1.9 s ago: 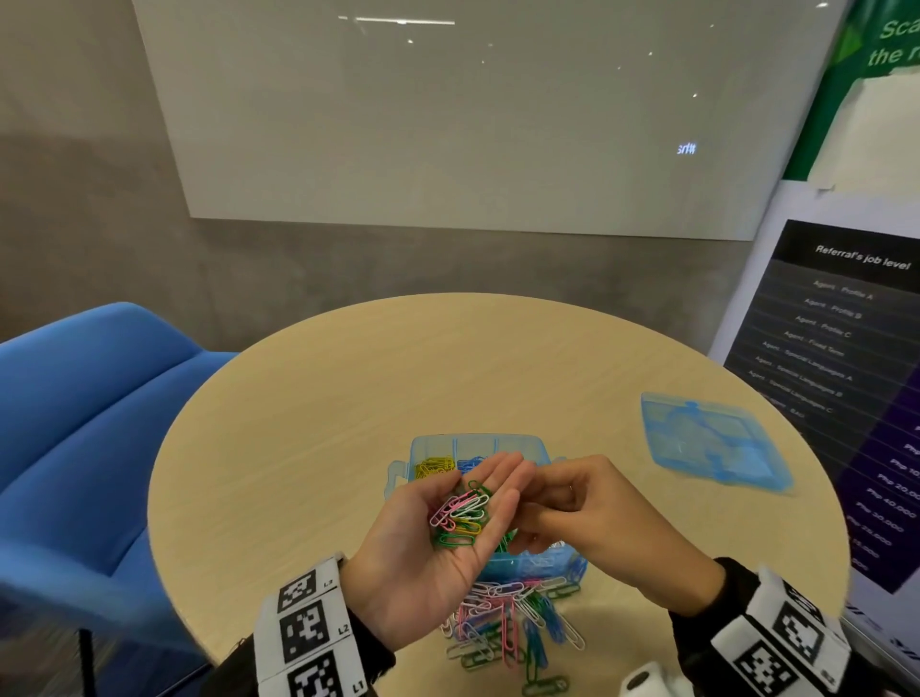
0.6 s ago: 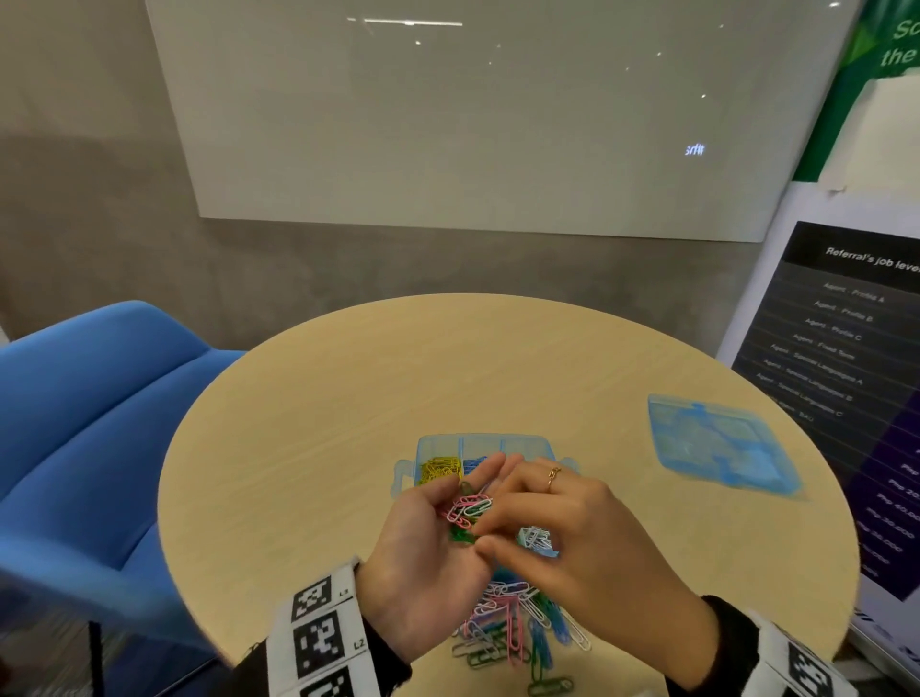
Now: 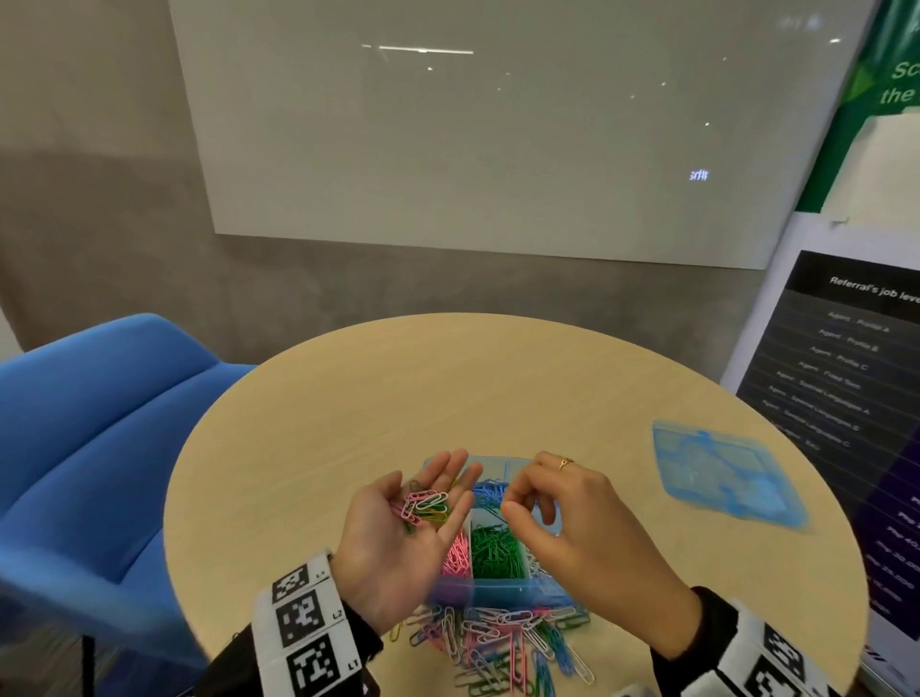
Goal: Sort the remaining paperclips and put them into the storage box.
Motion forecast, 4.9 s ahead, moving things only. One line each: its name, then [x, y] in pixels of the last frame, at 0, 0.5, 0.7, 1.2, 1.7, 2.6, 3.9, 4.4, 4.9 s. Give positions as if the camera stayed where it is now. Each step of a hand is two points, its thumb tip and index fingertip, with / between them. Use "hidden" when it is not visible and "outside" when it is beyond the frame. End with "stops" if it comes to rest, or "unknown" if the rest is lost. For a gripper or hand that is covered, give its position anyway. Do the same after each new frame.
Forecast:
handful of colored paperclips: [423, 509] [447, 513] [449, 519] [438, 523] [408, 494] [434, 498] [422, 496] [440, 505] [365, 476]
white paperclip: hidden [460, 504] [463, 500] [556, 520] hidden hidden hidden hidden hidden
white paperclip: hidden hidden hidden hidden hidden hidden hidden [431, 512] [365, 480]
left hand: [409, 471]/[460, 457] [414, 451]/[502, 479] [423, 457]/[501, 480] [417, 469]/[482, 476] [386, 445]/[453, 446] [400, 456]/[445, 462] [390, 450]/[455, 452] [404, 455]/[474, 464] [335, 443]/[390, 424]
right hand: [500, 501]/[509, 522] [459, 503]/[453, 499] [469, 501]/[463, 501] [551, 527]/[600, 541] [501, 504]/[532, 525] [400, 502]/[395, 506] [440, 474]/[442, 481] [484, 511]/[499, 512] [441, 448]/[456, 446]

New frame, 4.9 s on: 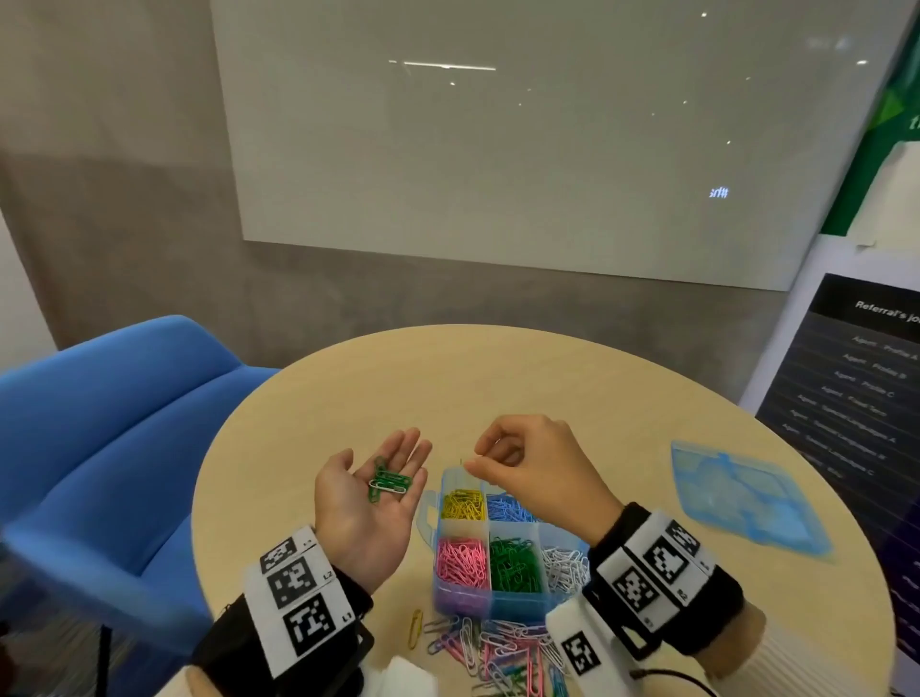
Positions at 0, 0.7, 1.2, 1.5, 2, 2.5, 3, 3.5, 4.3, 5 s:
handful of colored paperclips: [388, 483] [429, 492] [434, 495] [453, 507] hidden hidden hidden hidden hidden hidden
white paperclip: [388, 487] [430, 499] [560, 510] hidden hidden hidden hidden hidden hidden hidden
blue paperclip: hidden hidden hidden hidden hidden [604, 617] [625, 664] [621, 666] [619, 608] [618, 560]
left hand: [361, 449]/[413, 434] [398, 444]/[468, 450] [400, 445]/[468, 448] [415, 451]/[484, 459] [490, 451]/[531, 477] [495, 550]/[503, 561] [516, 670]/[540, 670] [549, 667]/[565, 674] [551, 666]/[556, 653] [518, 500]/[519, 503]
right hand: [463, 459]/[478, 458] [439, 498]/[443, 504] [561, 516]/[568, 539] [528, 523]/[539, 542] [575, 523]/[590, 553] [626, 620]/[599, 615] [626, 679]/[617, 666] [625, 664]/[628, 665] [631, 665]/[628, 667] [594, 523]/[587, 525]

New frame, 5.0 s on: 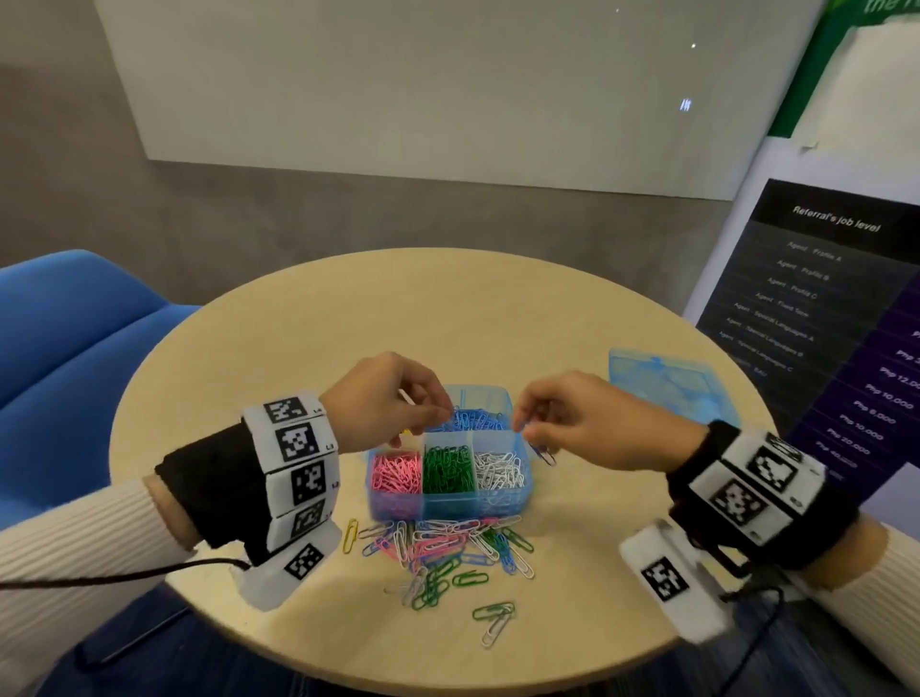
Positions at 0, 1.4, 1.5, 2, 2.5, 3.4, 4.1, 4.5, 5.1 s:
left hand: [448, 408]/[450, 411] [476, 549]/[464, 541] [475, 549]/[466, 547] [478, 492]/[466, 497] [449, 391]/[445, 394] [439, 531]/[444, 518] [462, 542]/[458, 521] [473, 531]/[481, 536] [488, 542]/[485, 534]
right hand: [522, 424]/[515, 426] [522, 535]/[525, 537] [519, 507]/[523, 508] [492, 393]/[493, 392] [504, 420]/[504, 419] [478, 554]/[490, 536] [511, 504]/[514, 511] [501, 520]/[516, 523] [524, 551]/[526, 559]

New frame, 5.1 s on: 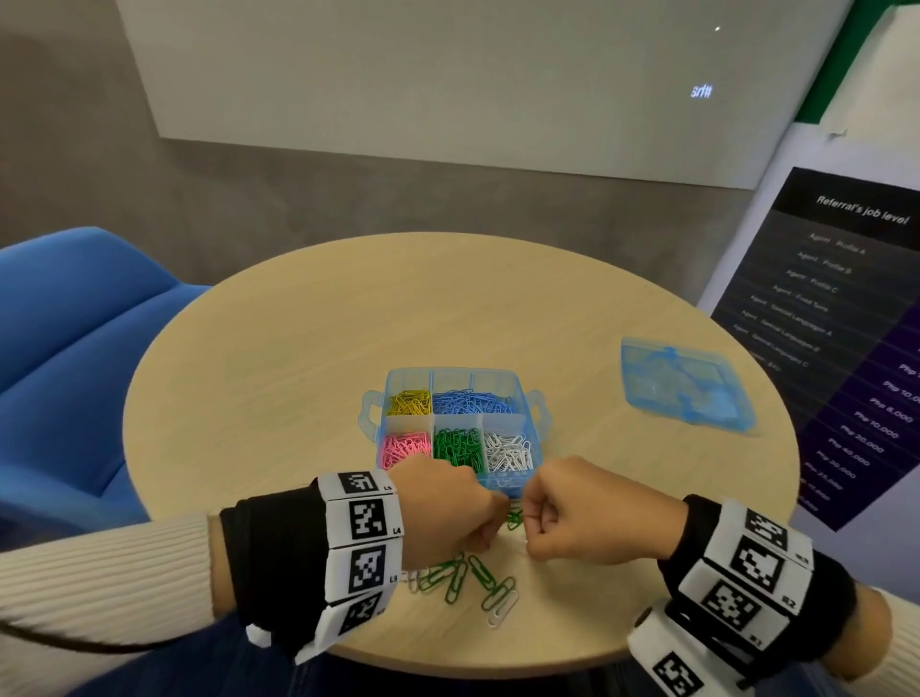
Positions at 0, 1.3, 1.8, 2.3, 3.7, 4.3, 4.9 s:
small bunch of white paperclips: hidden hidden hidden hidden hidden [461, 482] [498, 417]
left hand: [497, 526]/[493, 519] [424, 555]/[409, 554] [449, 491]/[448, 494] [456, 415]/[465, 420] [442, 515]/[450, 508] [456, 491]/[459, 489] [504, 420]/[504, 419]
right hand: [532, 536]/[535, 544] [523, 560]/[541, 576] [529, 410]/[534, 422] [526, 482]/[519, 489] [543, 536]/[547, 536] [529, 461]/[536, 466] [506, 420]/[506, 416]

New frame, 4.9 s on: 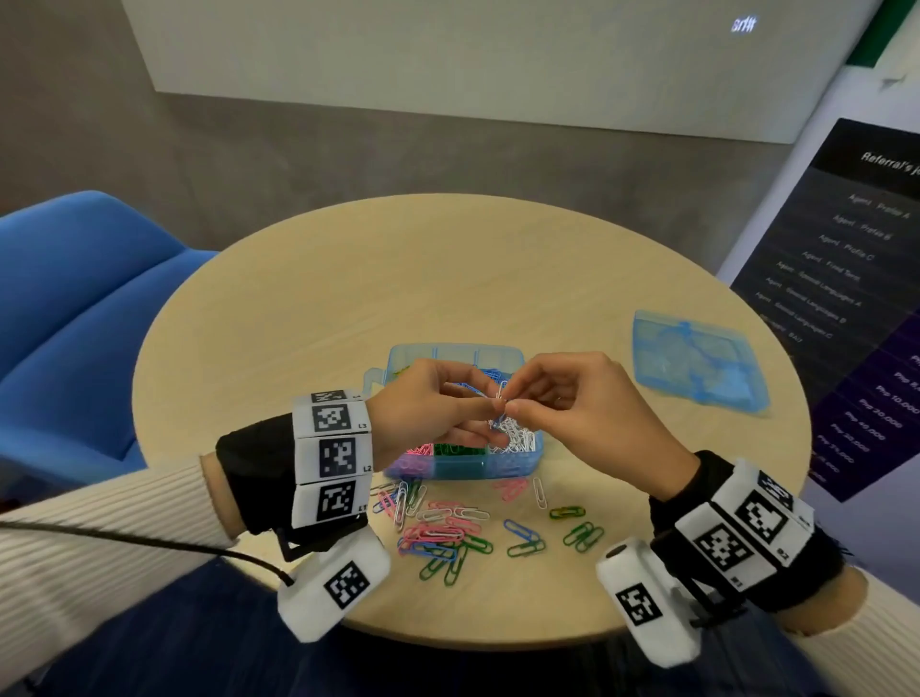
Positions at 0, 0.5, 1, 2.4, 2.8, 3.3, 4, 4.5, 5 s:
small bunch of white paperclips: [499, 402] [510, 418] hidden hidden hidden hidden hidden hidden hidden
left hand: [505, 405]/[506, 403] [510, 409]/[506, 405] [404, 433]/[427, 431] [484, 397]/[500, 389] [416, 491]/[429, 478] [394, 488]/[405, 483] [430, 491]/[431, 485] [462, 390]/[469, 382] [388, 484]/[368, 466]
right hand: [507, 406]/[507, 402] [532, 360]/[527, 359] [536, 448]/[527, 453] [545, 425]/[544, 425] [466, 494]/[464, 486] [493, 467]/[502, 475] [482, 509]/[487, 512] [502, 440]/[510, 439] [424, 538]/[436, 521]

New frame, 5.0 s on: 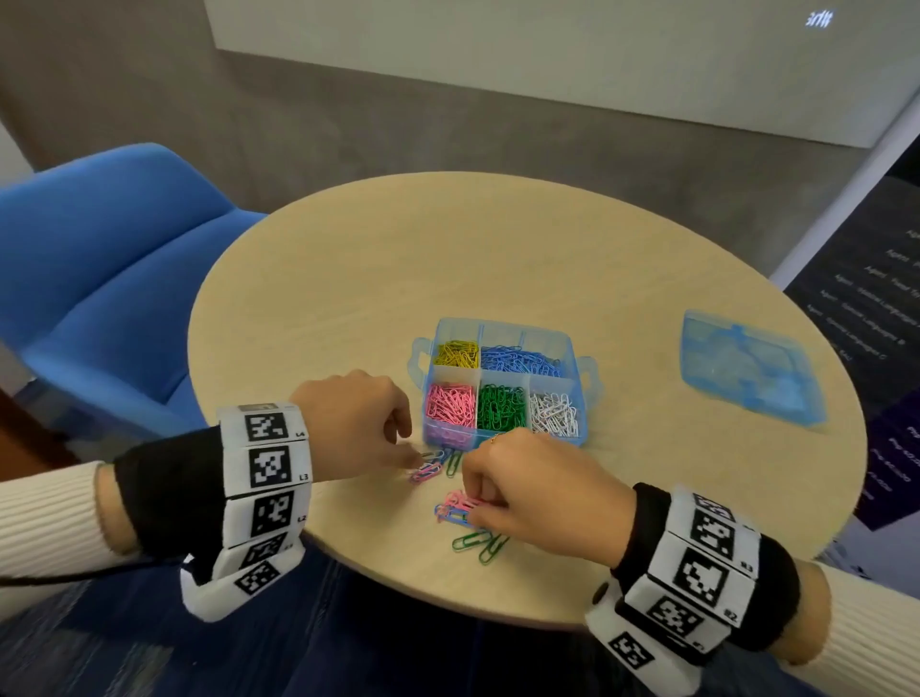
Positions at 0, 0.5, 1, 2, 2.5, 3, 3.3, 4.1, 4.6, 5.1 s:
small bunch of pink paperclips: [460, 503] [523, 471] [564, 432] [596, 360] [492, 365] hidden hidden hidden hidden hidden
pink paperclips: [555, 471] [555, 471] [555, 471] [555, 471] [555, 471] [555, 472] [559, 487] [550, 494] [459, 385] hidden
left hand: [430, 454]/[410, 435] [420, 457]/[418, 453] [414, 450]/[408, 449] [562, 374]/[560, 373] [441, 358]/[451, 361] [450, 486]/[430, 459] [457, 488]/[433, 460] [436, 497]/[424, 494] [451, 375]/[446, 350] [453, 394]/[451, 381]
right hand: [464, 510]/[476, 495] [520, 478]/[541, 494] [559, 425]/[561, 439] [592, 366]/[591, 379] [494, 346]/[490, 358] [558, 471]/[530, 455] [549, 474]/[555, 469] [548, 488]/[561, 491] [465, 379]/[479, 390] [510, 492]/[520, 493]

